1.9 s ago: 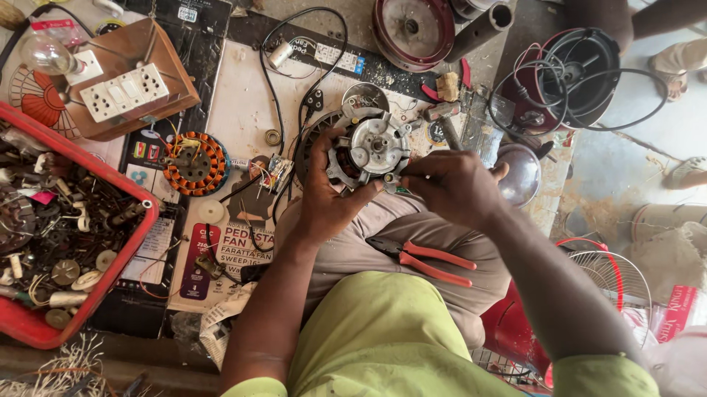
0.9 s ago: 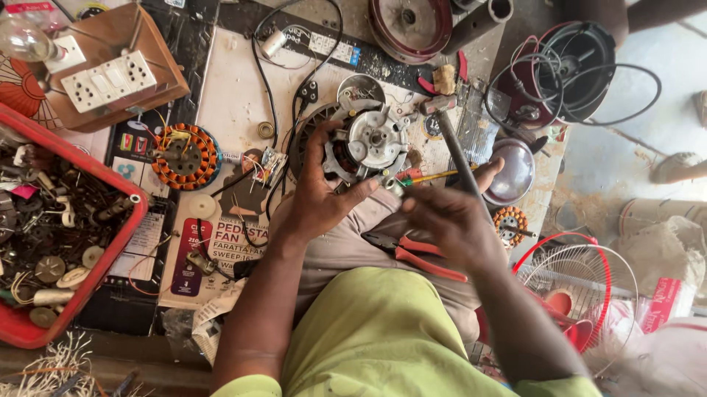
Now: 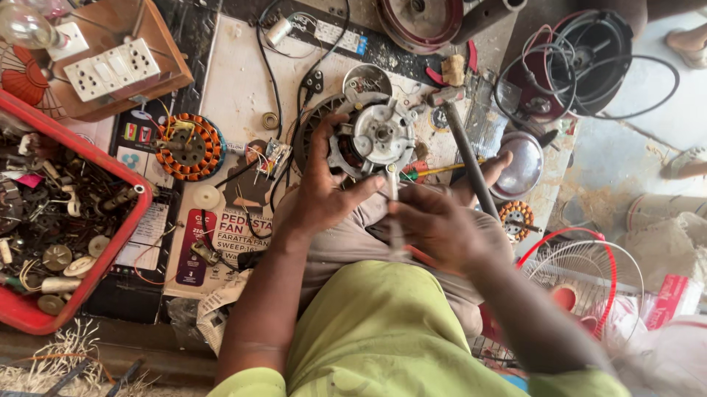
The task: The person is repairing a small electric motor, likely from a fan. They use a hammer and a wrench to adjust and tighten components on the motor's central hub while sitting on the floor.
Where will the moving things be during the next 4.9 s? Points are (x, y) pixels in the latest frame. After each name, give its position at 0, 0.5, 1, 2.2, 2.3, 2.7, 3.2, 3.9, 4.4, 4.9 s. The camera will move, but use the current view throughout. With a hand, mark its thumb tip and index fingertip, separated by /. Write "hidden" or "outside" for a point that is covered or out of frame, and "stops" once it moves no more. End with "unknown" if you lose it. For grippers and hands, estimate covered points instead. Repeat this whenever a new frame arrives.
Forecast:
silver electric motor: (373, 136) (374, 134) (372, 136) (345, 141) (343, 138) (336, 135) (370, 134) stops
small steel wrench: (394, 212) (431, 198) (432, 160) (389, 187) (370, 203) (357, 216) (432, 175) (425, 160) (392, 225) (433, 165)
left hand: (377, 181)/(345, 117) (380, 185)/(347, 116) (384, 176)/(345, 116) (356, 179)/(323, 120) (352, 176)/(319, 118) (344, 177)/(317, 116) (379, 174)/(339, 115) (381, 175)/(344, 114) (380, 188)/(344, 115) (385, 179)/(345, 113)
right hand: (394, 199)/(388, 198) (415, 197)/(410, 184) (416, 168)/(419, 163) (385, 188)/(388, 184) (364, 202)/(362, 204) (362, 216)/(348, 214) (438, 182)/(433, 172) (426, 163)/(436, 164) (383, 237)/(372, 226) (445, 170)/(440, 160)

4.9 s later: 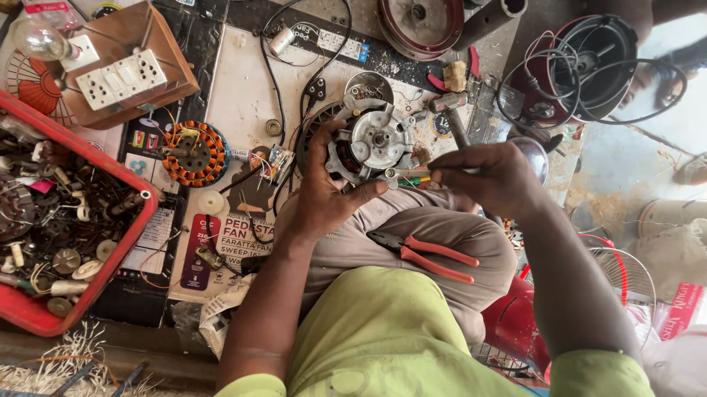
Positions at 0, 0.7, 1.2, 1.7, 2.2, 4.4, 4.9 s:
silver electric motor: (371, 142) (370, 142) (372, 144) (373, 143) (372, 142) (358, 146) (335, 140)
small steel wrench: (431, 172) (429, 167) (418, 202) (386, 235) (434, 168) (350, 204) (394, 191)
left hand: (383, 186)/(343, 121) (381, 181)/(343, 121) (383, 193)/(344, 124) (383, 199)/(344, 122) (382, 194)/(344, 122) (360, 203)/(318, 135) (349, 180)/(312, 120)
right hand: (443, 177)/(439, 167) (430, 164)/(442, 167) (418, 213)/(418, 214) (414, 248)/(403, 241) (437, 171)/(435, 163) (343, 225)/(324, 219) (400, 202)/(390, 192)

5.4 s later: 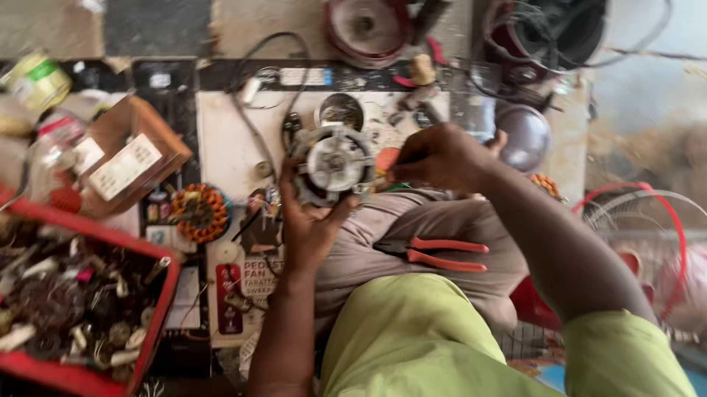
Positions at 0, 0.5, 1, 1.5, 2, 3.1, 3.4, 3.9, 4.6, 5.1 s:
small steel wrench: (398, 176) (396, 171) (362, 243) (419, 168) (400, 166) (417, 186) (399, 173) (386, 218) (408, 182) (410, 183)
left hand: (353, 202)/(302, 157) (360, 207)/(306, 154) (358, 202)/(303, 149) (369, 211)/(313, 151) (362, 193)/(307, 150) (350, 196)/(306, 149) (354, 194)/(307, 150) (362, 204)/(306, 152) (358, 205)/(303, 136) (383, 154)/(354, 123)
right hand: (395, 180)/(399, 173) (395, 174)/(405, 171) (364, 241)/(346, 238) (429, 172)/(424, 169) (400, 169)/(409, 160) (423, 193)/(412, 182) (400, 178)/(395, 170) (379, 214)/(372, 217) (403, 184)/(396, 178) (399, 183)/(418, 192)

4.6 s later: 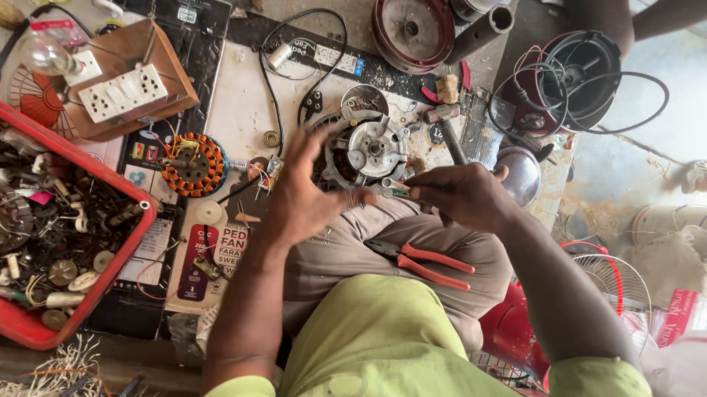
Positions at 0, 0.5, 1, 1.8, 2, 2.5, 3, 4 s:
small steel wrench: (422, 194) (424, 195) (391, 224) (422, 159) (419, 187) (423, 225) (414, 152) (391, 214)
left hand: (378, 203)/(341, 119) (414, 159)/(392, 121) (413, 147)/(376, 112) (413, 149)/(382, 115) (413, 147)/(380, 113) (399, 185)/(371, 102) (380, 205)/(368, 117) (375, 204)/(368, 114)
right hand: (418, 194)/(410, 187) (414, 193)/(428, 207) (388, 219)/(371, 219) (402, 175)/(414, 167) (396, 180)/(407, 192) (430, 212)/(427, 196) (437, 130)/(449, 102) (392, 234)/(379, 239)

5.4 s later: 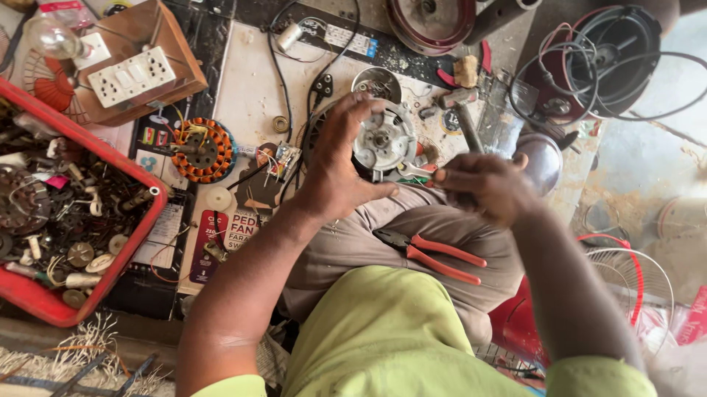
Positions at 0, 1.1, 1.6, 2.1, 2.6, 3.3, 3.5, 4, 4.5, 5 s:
silver electric motor: (378, 140) (392, 120) (383, 139) (380, 139) (377, 138) (376, 133) (378, 137) (367, 136) (376, 125) (384, 122)
small steel wrench: (442, 176) (474, 155) (446, 160) (432, 191) (432, 209) (432, 178) (421, 193) (404, 183) (448, 158) (446, 150)
left hand: (397, 190)/(379, 103) (445, 139)/(410, 80) (427, 130)/(399, 119) (421, 124)/(398, 115) (419, 119)/(397, 111) (423, 125)/(398, 114) (422, 124)/(399, 116) (428, 115)/(392, 110) (439, 115)/(407, 82) (428, 113)/(410, 85)
right hand: (437, 176)/(437, 185) (479, 183)/(474, 173) (444, 165)/(442, 155) (427, 186)/(420, 202) (437, 210)/(422, 208) (425, 175)/(421, 185) (418, 180)/(405, 193) (407, 174)/(393, 178) (455, 155)/(448, 140) (453, 150)/(445, 141)

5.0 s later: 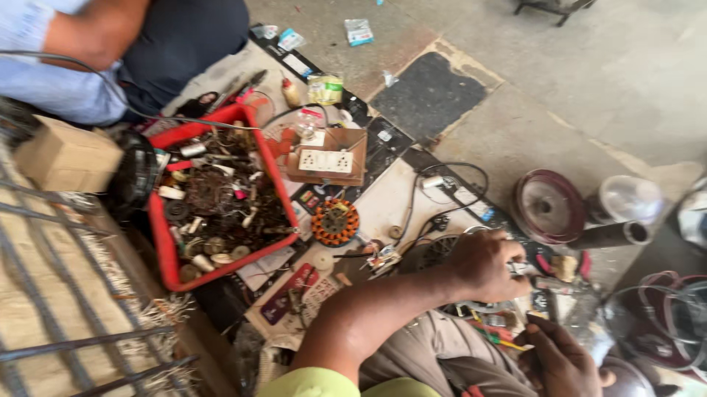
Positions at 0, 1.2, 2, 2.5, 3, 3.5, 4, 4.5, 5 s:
silver electric motor: (486, 273) (483, 275) (477, 281) (478, 282) stops
small steel wrench: (528, 329) (525, 334) (524, 351) (520, 356) (468, 339) (521, 365) (535, 334) (533, 359) (493, 352)
left hand: (529, 284)/(519, 257) (535, 290)/(509, 260) (518, 290)/(503, 277) (516, 291)/(499, 280) (516, 283)/(495, 276) (514, 285)/(499, 275) (515, 291)/(501, 279) (516, 294)/(503, 287) (513, 284)/(499, 281)
right hand: (536, 331)/(529, 321) (533, 331)/(524, 322) (526, 349)/(516, 346) (516, 353)/(511, 354) (460, 328)/(443, 317) (531, 376)/(522, 358) (536, 332)/(532, 329) (540, 342)/(531, 354) (498, 354)/(480, 355)

